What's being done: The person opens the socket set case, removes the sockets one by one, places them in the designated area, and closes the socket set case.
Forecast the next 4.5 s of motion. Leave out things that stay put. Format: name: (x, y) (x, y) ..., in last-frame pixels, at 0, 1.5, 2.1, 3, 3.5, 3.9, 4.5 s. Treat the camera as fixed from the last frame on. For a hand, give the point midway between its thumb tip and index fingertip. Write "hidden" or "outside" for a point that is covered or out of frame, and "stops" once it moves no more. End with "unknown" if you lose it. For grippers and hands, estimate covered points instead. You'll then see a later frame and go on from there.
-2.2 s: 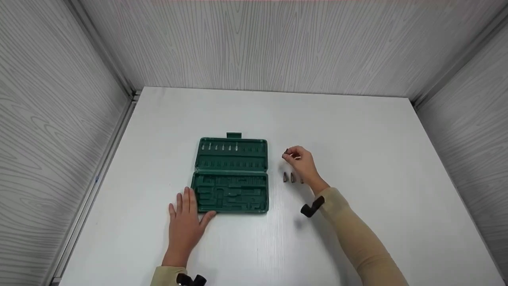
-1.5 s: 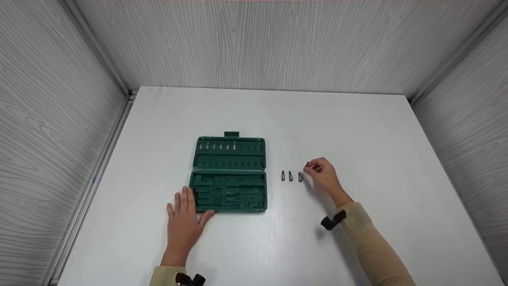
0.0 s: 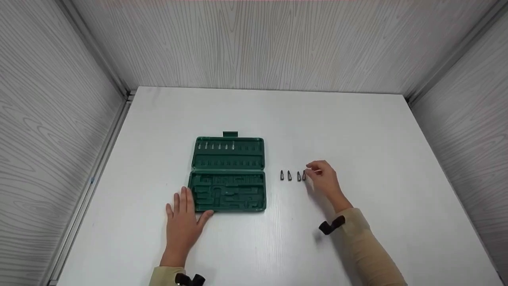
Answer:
metal bit socket: (233, 146) (233, 146) (233, 146) (233, 147) (233, 145) (234, 140) (245, 138)
right hand: (303, 165) (246, 148) (231, 140) (229, 142) (229, 139) (232, 136) (240, 138)

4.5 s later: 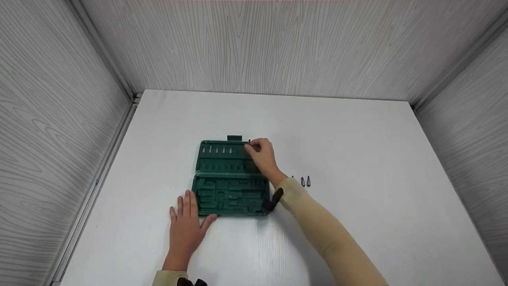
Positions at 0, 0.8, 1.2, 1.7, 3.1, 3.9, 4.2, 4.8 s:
metal bit socket: (249, 142) (284, 157) (310, 164) (319, 176) (316, 183) stops
right hand: (244, 142) (279, 156) (304, 163) (314, 175) (312, 169) (261, 155) (244, 151) (229, 144)

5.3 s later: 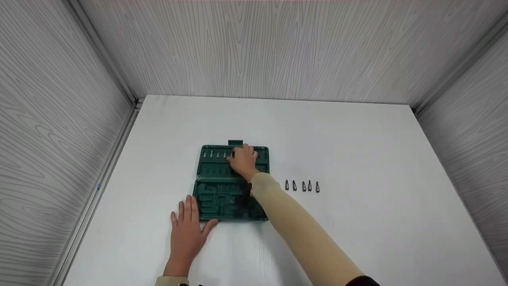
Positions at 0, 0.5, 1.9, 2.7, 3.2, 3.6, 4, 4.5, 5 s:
metal bit socket: (232, 155) (231, 155) (241, 148) (269, 163) (306, 168) (326, 176) (325, 188) stops
right hand: (227, 150) (228, 150) (237, 145) (264, 160) (301, 165) (320, 174) (321, 185) (323, 185) (325, 181)

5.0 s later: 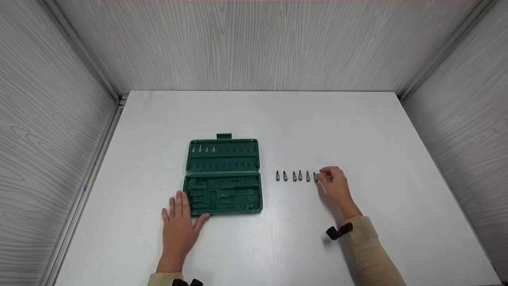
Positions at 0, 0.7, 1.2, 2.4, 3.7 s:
right hand: (315, 170) (290, 163) (258, 162) (216, 144) (210, 143)

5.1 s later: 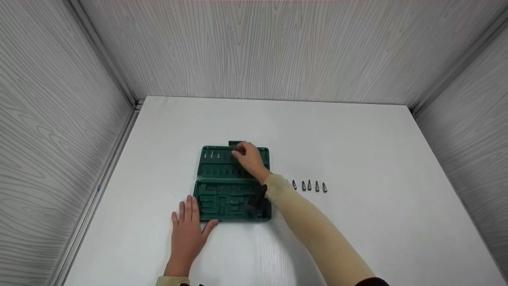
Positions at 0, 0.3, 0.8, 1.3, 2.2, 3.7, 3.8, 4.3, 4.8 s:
metal bit socket: (235, 149) (241, 153) (251, 163) (268, 174) (318, 183) (331, 188) stops
right hand: (231, 147) (237, 151) (247, 160) (263, 170) (314, 179) (329, 183) (330, 182) (314, 180) (278, 181)

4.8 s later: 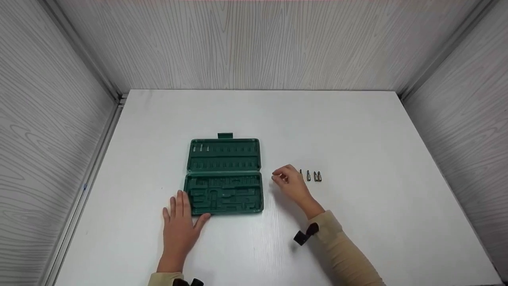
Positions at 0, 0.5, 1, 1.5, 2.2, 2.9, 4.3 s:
right hand: (269, 172) (246, 168) (226, 158) (211, 146) (205, 143) stops

